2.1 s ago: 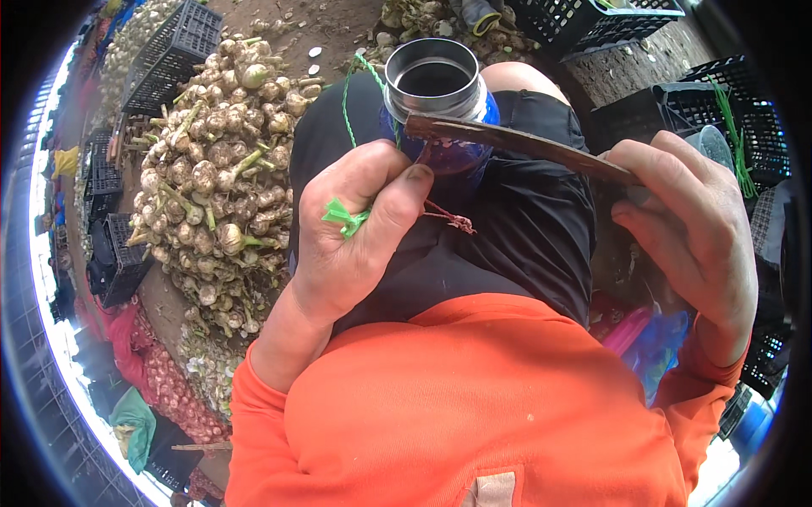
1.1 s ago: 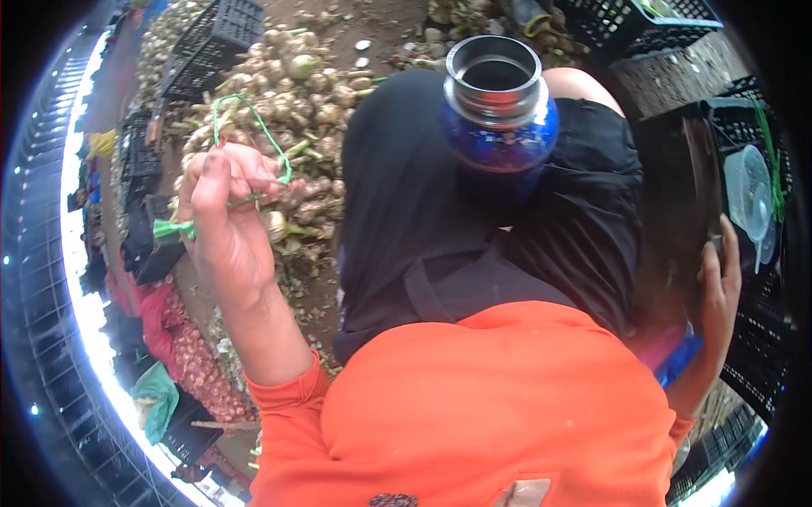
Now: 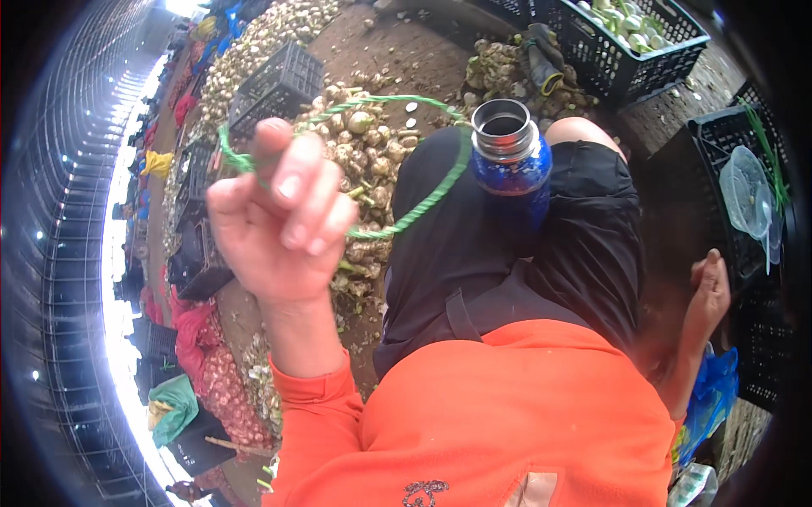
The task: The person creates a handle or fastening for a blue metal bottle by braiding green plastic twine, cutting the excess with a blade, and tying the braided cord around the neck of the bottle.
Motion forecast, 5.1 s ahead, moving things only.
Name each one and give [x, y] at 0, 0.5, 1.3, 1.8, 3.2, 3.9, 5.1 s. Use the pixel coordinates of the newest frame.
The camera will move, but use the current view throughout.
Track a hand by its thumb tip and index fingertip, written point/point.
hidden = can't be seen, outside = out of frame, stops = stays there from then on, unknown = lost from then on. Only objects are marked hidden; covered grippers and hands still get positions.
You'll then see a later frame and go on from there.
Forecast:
green braided twine: [368, 165] [477, 265] [511, 288] [624, 295] [620, 305] [537, 308] [507, 169]
left hand: [231, 177]/[275, 105] [353, 231]/[364, 204] [527, 296]/[537, 275] [557, 337]/[544, 287] [512, 288]/[525, 276] [512, 267]/[533, 256] [467, 172]/[500, 178]
right hand: [709, 257]/[695, 261] [639, 280]/[630, 305] [542, 303]/[539, 243] [554, 312]/[555, 273] [556, 305]/[563, 300] [534, 303]/[543, 299] [519, 154]/[510, 143]

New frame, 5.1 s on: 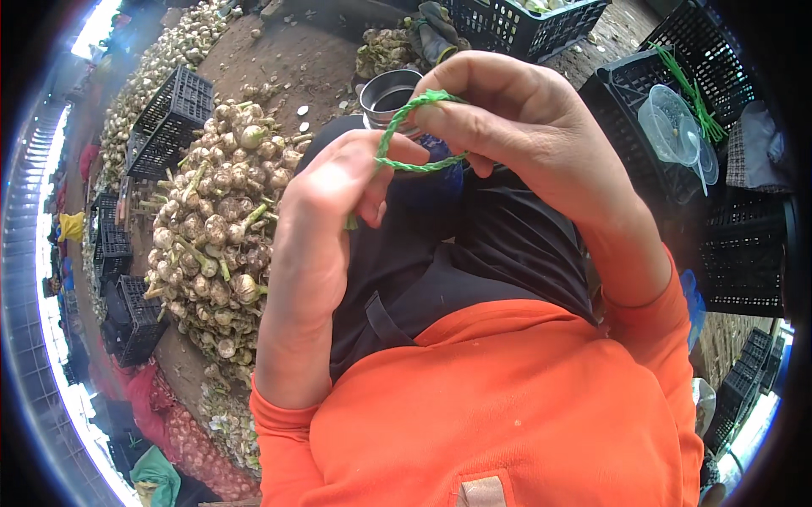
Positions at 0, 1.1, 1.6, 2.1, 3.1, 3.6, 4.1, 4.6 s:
green braided twine: [412, 133] [369, 113] [372, 120] [375, 119] [369, 130] [362, 156] [386, 166] [387, 162]
left hand: [365, 146]/[406, 147] [335, 88]/[349, 102] [337, 91]/[350, 99] [336, 90]/[352, 99] [327, 104]/[337, 105] [311, 150]/[327, 142] [338, 174]/[346, 140] [336, 180]/[342, 140]
right hand: [425, 111]/[412, 104] [406, 53]/[397, 62] [400, 59]/[392, 66] [404, 56]/[395, 63] [406, 59]/[392, 52] [408, 99]/[386, 66] [451, 159]/[423, 123] [462, 161]/[434, 132]

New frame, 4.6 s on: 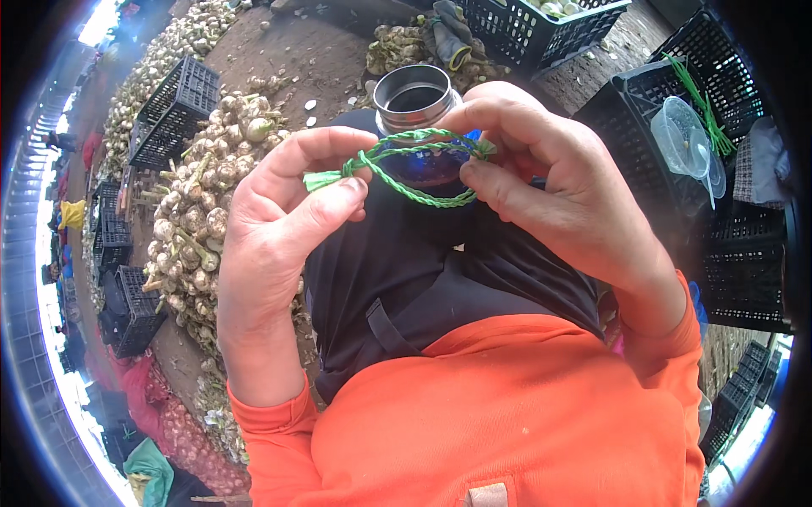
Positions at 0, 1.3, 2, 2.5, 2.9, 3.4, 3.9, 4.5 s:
green braided twine: [409, 162] [414, 137] [409, 113] [399, 94] [419, 95] [428, 142] [413, 158] [415, 161]
left hand: [354, 179]/[361, 136] [316, 138]/[377, 118] [351, 114]/[363, 107] [358, 80]/[369, 79] [390, 79]/[403, 84] [398, 93]/[415, 85] [356, 114]/[383, 97] [370, 128]/[392, 101]
right hand: [485, 165]/[459, 134] [470, 130]/[471, 122] [455, 72]/[458, 102] [442, 53]/[442, 75] [452, 58]/[455, 79] [462, 85]/[440, 88] [478, 112]/[458, 90] [477, 143]/[474, 111]

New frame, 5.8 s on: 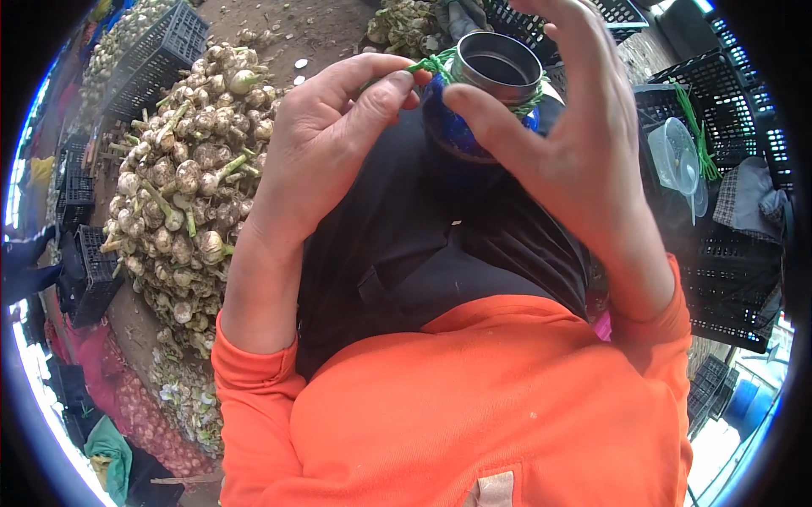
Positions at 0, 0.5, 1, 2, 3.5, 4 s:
blue metal bottle: [482, 112] [476, 118] [496, 119] [501, 154] [453, 154] [491, 143]
green braided twine: [439, 68] [425, 89] [452, 86] [415, 151] [386, 161] [439, 146]
left hand: [404, 76]/[417, 71] [383, 112]/[393, 118] [466, 11]/[485, 21] [380, 200]/[377, 194] [341, 180]/[353, 176] [350, 175]/[372, 124]
right hand: [483, 59]/outside [464, 89]/[480, 12] [477, 99]/[499, 29] [486, 154]/[523, 69] [456, 180]/[399, 117] [517, 188]/[540, 49]

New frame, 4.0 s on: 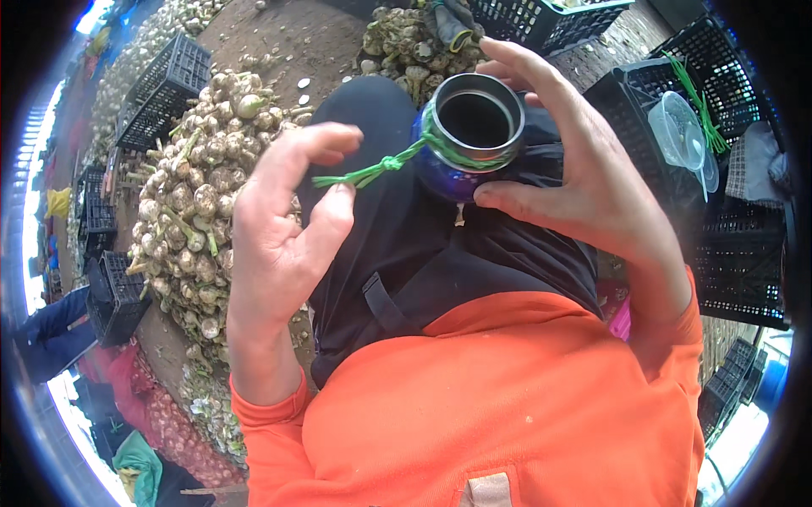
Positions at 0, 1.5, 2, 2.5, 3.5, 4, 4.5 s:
blue metal bottle: [463, 142] [472, 144] [469, 170] [505, 155] [489, 155] [389, 110] [352, 134]
green braided twine: [412, 152] [436, 152] [444, 174] [482, 154] [439, 169] [365, 103] [316, 132]
left hand: [335, 188]/[348, 140] [425, 83]/[434, 116] [406, 171]/[393, 206] [482, 108]/[443, 129] [419, 136]/[425, 166] [325, 89]/[341, 106] [287, 124]/[309, 134]
right hand: [496, 181]/[490, 42] [463, 189]/[468, 97] [471, 203]/[462, 108] [504, 197]/[492, 100] [467, 203]/[477, 92] [453, 150]/[463, 58] [438, 138]/[422, 118]

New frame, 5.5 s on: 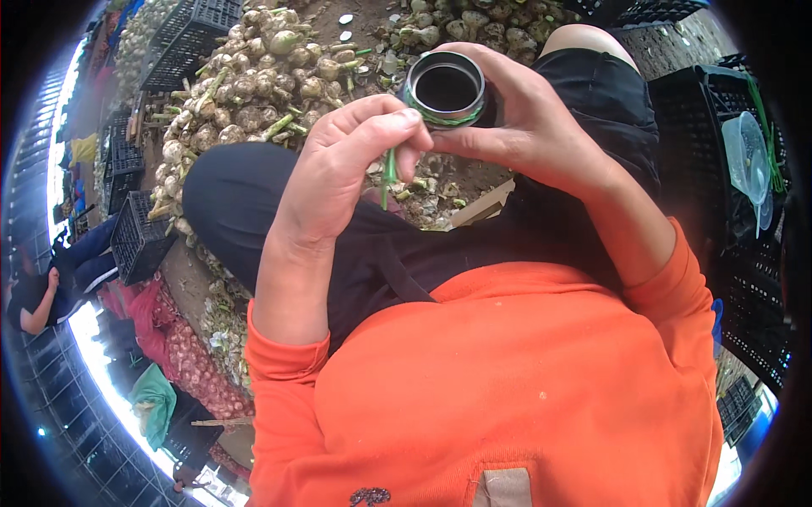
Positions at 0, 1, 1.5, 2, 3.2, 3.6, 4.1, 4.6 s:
blue metal bottle: [449, 94] [473, 122] [490, 126] [506, 125] [516, 135] [515, 130] [499, 112] [512, 118]
green braided twine: [409, 127] [449, 163] [469, 146] [478, 142] [484, 161] [497, 183] [474, 146] [480, 145]
left hand: [401, 109]/[425, 137] [425, 150]/[418, 141] [452, 151]/[448, 141] [468, 153]/[457, 142] [476, 171]/[470, 152] [474, 176]/[479, 156] [478, 171]/[454, 179] [467, 170]/[454, 158]
right hand: [442, 140]/[437, 67] [450, 160]/[454, 70] [470, 161]/[489, 69] [487, 159]/[507, 77] [493, 171]/[526, 86] [506, 169]/[518, 83] [487, 144]/[512, 69] [491, 150]/[524, 80]

